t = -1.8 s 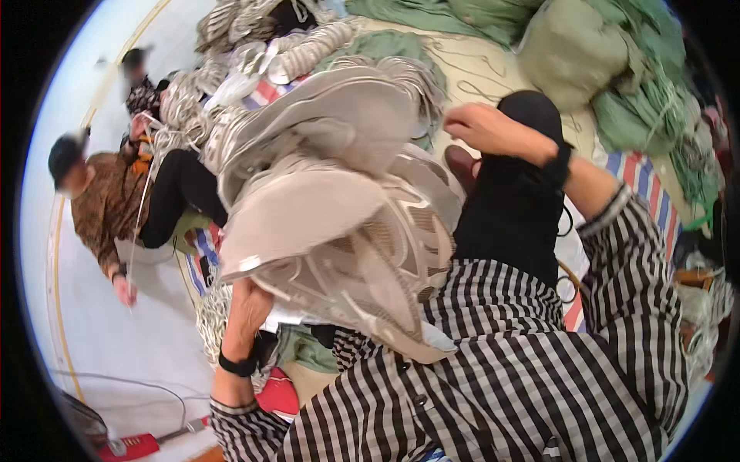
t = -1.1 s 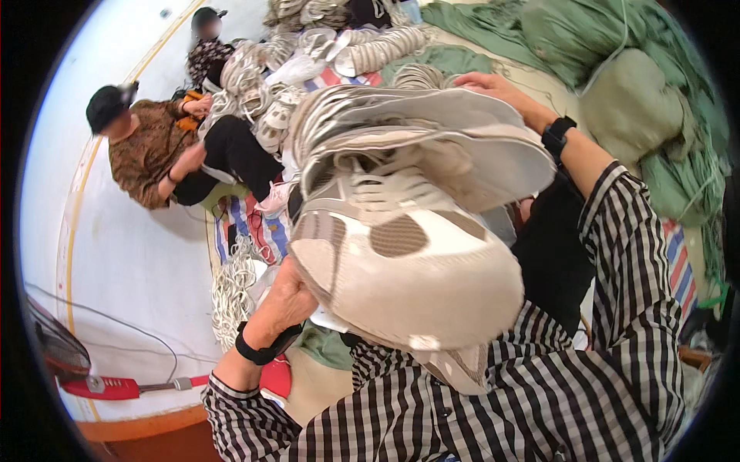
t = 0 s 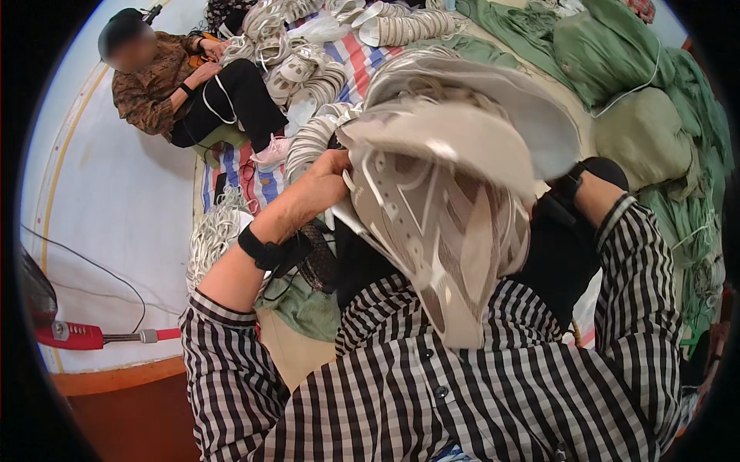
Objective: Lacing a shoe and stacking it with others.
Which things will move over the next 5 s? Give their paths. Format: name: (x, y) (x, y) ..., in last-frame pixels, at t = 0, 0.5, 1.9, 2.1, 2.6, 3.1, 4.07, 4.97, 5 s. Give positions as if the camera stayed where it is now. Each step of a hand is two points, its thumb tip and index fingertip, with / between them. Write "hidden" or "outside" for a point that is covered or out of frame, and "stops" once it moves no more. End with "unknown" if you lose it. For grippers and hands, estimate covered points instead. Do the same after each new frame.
stack of beige shoe uppers: (445, 191) (483, 184) (485, 176) (487, 179) (496, 171) (500, 179) (493, 184) (485, 201) (482, 200)
left hand: (363, 185)/(387, 168) (409, 157)/(424, 140) (428, 136)/(433, 132) (410, 152)/(425, 149) (445, 206)/(441, 182) (440, 213)/(433, 203) (446, 234)/(456, 226) (448, 133)/(460, 147) (448, 130)/(461, 146)
right hand: (500, 91)/(490, 82) (572, 105)/(563, 97) (459, 102)/(465, 116) (472, 100)/(472, 113) (495, 98)/(498, 106) (493, 102)/(489, 110) (499, 81)/(496, 99) (531, 113)/(534, 143) (528, 113)/(531, 142)

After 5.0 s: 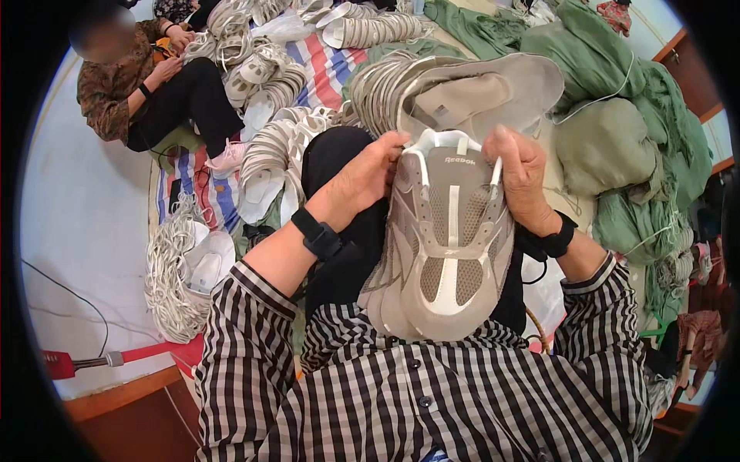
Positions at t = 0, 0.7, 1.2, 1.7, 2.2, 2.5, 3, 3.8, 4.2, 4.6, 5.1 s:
stack of beige shoe uppers: (446, 214) (430, 217) (431, 220) (425, 219) (436, 213) (430, 217) (441, 215) (420, 205) stops
clear plastic bag: (545, 295) (545, 295) (545, 295) (545, 295) (545, 295) (545, 295) (545, 295) (565, 277) (574, 287) (571, 288) (564, 277)
left hand: (413, 143)/(425, 158) (401, 151)/(414, 140) (405, 145)/(414, 147) (414, 134)/(413, 149) (417, 137)/(421, 136) (437, 150)/(425, 156) (446, 196)/(469, 183) (423, 173)/(430, 166) stops
right hand: (499, 129)/(498, 157) (459, 144)/(459, 153) (443, 123)/(446, 142) (447, 132)/(439, 145) (483, 156)/(470, 144) (483, 171)/(473, 148) (540, 241)/(536, 239) (524, 302)/(522, 302) (480, 267)/(483, 259) (489, 290)/(490, 292) (492, 281)/(492, 281)

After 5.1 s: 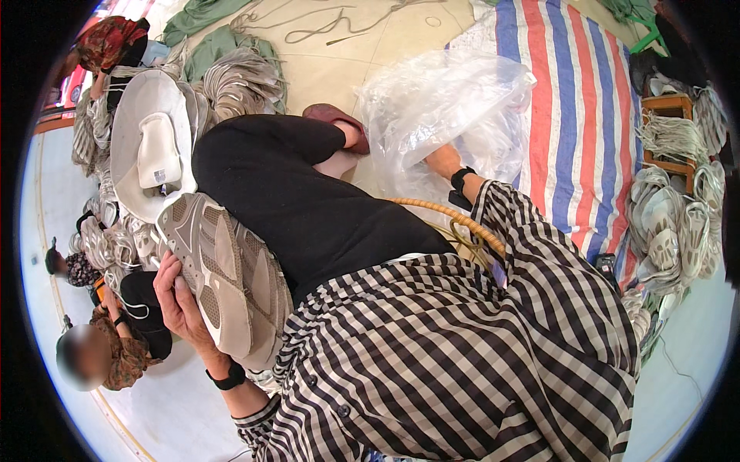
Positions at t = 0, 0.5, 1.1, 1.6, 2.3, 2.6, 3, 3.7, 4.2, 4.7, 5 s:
stack of beige shoe uppers: (222, 266) (224, 262) (217, 263) (211, 264) (211, 264) (211, 264) (211, 264) (201, 276) (198, 283) (191, 289) (196, 295)
flat beige shoelace: hidden (476, 160) (150, 408) (115, 345) (186, 288) (220, 270) (224, 241) (198, 268) (202, 281) (206, 277) (210, 284)
left hand: (175, 280)/(176, 263) (177, 279)/(176, 263) (254, 421)/(224, 304) (144, 426)/(138, 410) (188, 416)/(184, 411) (219, 397)/(218, 394) (238, 377)/(238, 374) (184, 286)/(174, 275) (215, 309)/(200, 302) (223, 314)/(205, 304) (253, 326)/(229, 311)
right hand: (423, 150)/(426, 147) (484, 135)/(477, 139) (133, 456)/(104, 390) unknown

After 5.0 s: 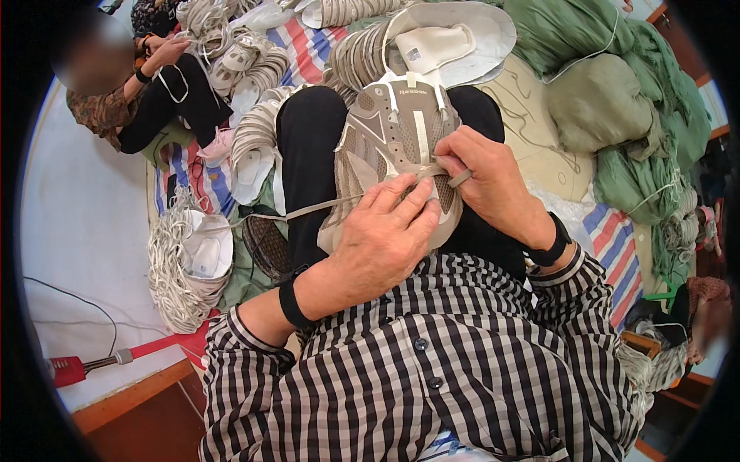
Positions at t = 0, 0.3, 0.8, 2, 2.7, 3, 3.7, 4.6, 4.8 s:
flat beige shoelace: (430, 169) (429, 170) (424, 172) (419, 167) (416, 170) (418, 166) (421, 162) (418, 152) (411, 149)
left hand: (413, 232)/(434, 203) (419, 233)/(435, 205) (418, 232)/(435, 206) (396, 151)/(397, 141) (319, 134)/(315, 133) (363, 150)/(368, 135) (357, 144)/(357, 134) (158, 250)/(156, 251) (161, 250)/(157, 248)
right hand: (448, 157)/(449, 152) (448, 160)/(455, 157) (447, 158)/(450, 156) (433, 158)/(437, 155) (434, 140)/(429, 149) (431, 147)/(430, 149) (474, 82)/(441, 117) (671, 200)/(666, 193) (600, 209)/(602, 201)

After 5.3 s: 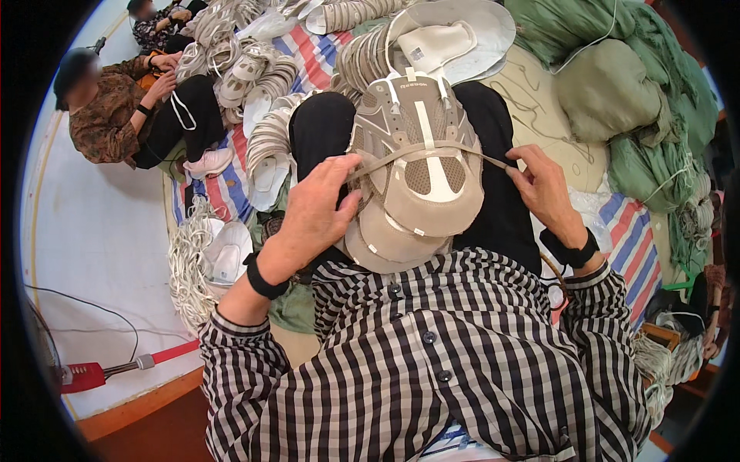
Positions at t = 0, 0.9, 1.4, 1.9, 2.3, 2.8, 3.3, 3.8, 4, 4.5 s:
flat beige shoelace: (428, 147) (425, 145) (423, 145) (427, 147) (421, 145) (450, 138) (454, 136) (432, 149) stops
left hand: (351, 187)/(355, 157) (290, 190)/(295, 169) (197, 196)/(198, 182) (156, 237)/(159, 243) (157, 292)/(162, 297) (176, 345)/(182, 351) (184, 337)/(186, 341) (315, 147)/(321, 137) (393, 132)/(398, 126) (393, 141)/(395, 140)
right hand: (510, 173)/(511, 156) (596, 166)/(591, 164) (661, 207)/(659, 199) (691, 264)/(696, 257) (697, 258)/(700, 251) (699, 267)/(698, 264) (701, 271)/(700, 266) (496, 138)/(494, 138) (460, 136)/(462, 136) (461, 143)/(468, 140)

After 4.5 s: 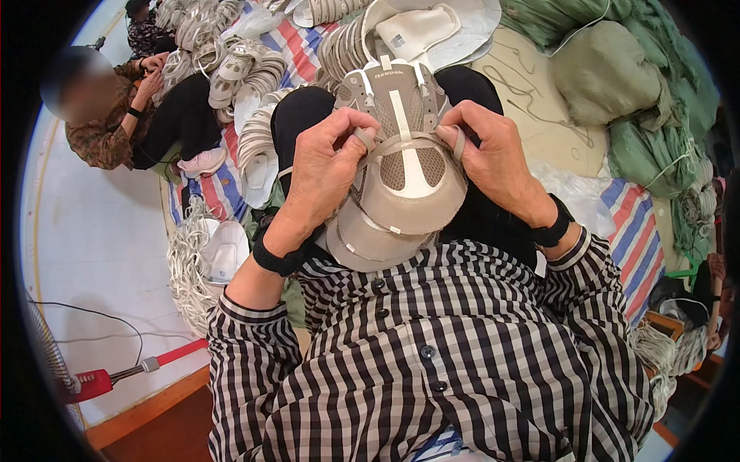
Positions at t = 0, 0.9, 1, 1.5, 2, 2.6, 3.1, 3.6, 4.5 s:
flat beige shoelace: (407, 140) (409, 140) (407, 139) (412, 141) (410, 144) (408, 145) (405, 168) (403, 160) (393, 162)
left hand: (370, 132)/(374, 130) (371, 143)/(375, 139) (370, 144)/(373, 140) (372, 139)/(383, 131) (382, 139)/(391, 135) (379, 117)/(382, 101) (371, 176)/(374, 164) (360, 169)/(359, 154) (371, 159)/(374, 154)
right hand: (443, 129)/(451, 126) (441, 132)/(447, 131) (439, 130)/(447, 129) (441, 129)/(449, 127) (450, 133)/(447, 131) (426, 108)/(419, 97) (439, 170)/(436, 154) (418, 155)/(403, 147) (458, 238)/(464, 218)

